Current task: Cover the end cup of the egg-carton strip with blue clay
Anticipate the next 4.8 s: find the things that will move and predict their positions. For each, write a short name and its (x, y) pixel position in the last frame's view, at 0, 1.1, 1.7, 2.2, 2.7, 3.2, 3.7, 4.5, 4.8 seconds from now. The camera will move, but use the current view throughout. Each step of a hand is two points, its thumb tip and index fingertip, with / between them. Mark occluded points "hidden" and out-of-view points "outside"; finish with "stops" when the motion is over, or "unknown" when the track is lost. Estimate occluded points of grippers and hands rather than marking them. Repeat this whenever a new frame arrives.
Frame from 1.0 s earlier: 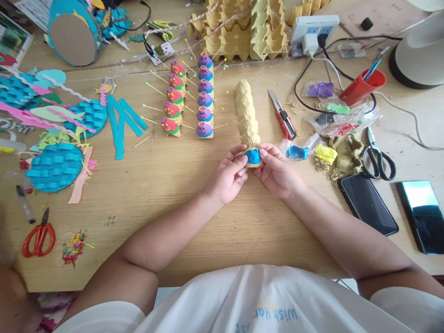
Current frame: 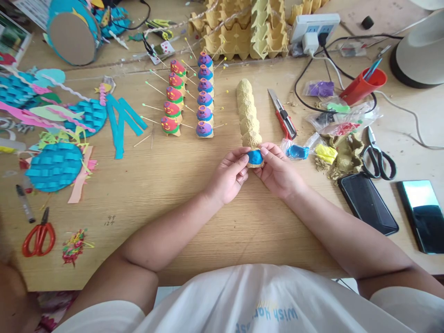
left hand: (252, 155)/(247, 150) (246, 147)/(244, 147) (252, 153)/(245, 144) (253, 155)/(244, 145) (254, 158)/(243, 145) (255, 159)/(241, 142) (252, 156)/(240, 141) (250, 151)/(239, 143) (251, 154)/(248, 146)
right hand: (261, 147)/(263, 148) (260, 149)/(260, 146) (255, 154)/(256, 140) (255, 156)/(256, 142) (253, 156)/(255, 143) (254, 157)/(257, 143) (253, 157)/(257, 143) (261, 148)/(258, 142) (260, 150)/(259, 145)

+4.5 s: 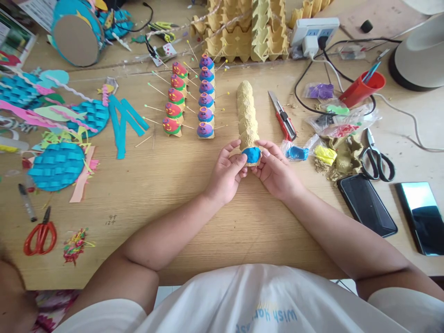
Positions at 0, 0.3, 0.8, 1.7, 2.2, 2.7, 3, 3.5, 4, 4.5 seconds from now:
egg-carton strip: (248, 121) (249, 122) (250, 122) (251, 116) (251, 87) (253, 92) (255, 92) (256, 92) (254, 91) (249, 89)
blue clay piece: (252, 155) (253, 157) (255, 158) (255, 162) (252, 168) (251, 164) (253, 167) (252, 165) (251, 166) hidden
left hand: (250, 152)/(240, 144) (252, 155)/(249, 147) (254, 156)/(251, 149) (250, 154)/(246, 148) stops
right hand: (262, 150)/(258, 143) (260, 151)/(260, 146) (261, 153)/(263, 148) (259, 155)/(266, 147) (249, 167)/(261, 154) (257, 161)/(260, 151) (254, 162)/(264, 153) (256, 160)/(263, 152) (250, 166)/(260, 157) (243, 175)/(256, 159)

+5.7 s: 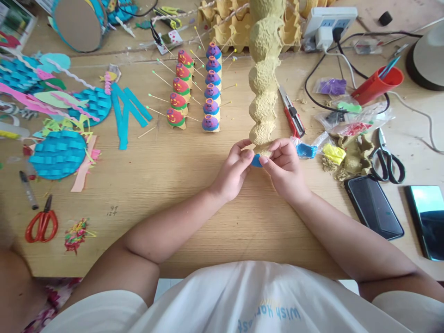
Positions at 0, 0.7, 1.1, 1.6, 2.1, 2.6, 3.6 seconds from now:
egg-carton strip: (264, 79) (257, 82) (258, 85) (257, 86) (259, 81) (262, 88) (261, 89)
left hand: (254, 147)/(252, 142) (259, 151)/(252, 143) (258, 149)/(251, 144) (254, 146)/(250, 143) (262, 154)/(249, 143) (256, 147)/(251, 140) (261, 152)/(250, 140)
right hand: (262, 158)/(272, 151) (261, 159)/(269, 150) (254, 163)/(269, 152) (257, 163)/(269, 151) (260, 158)/(267, 154) (266, 155)/(271, 147) (265, 154)/(272, 146)

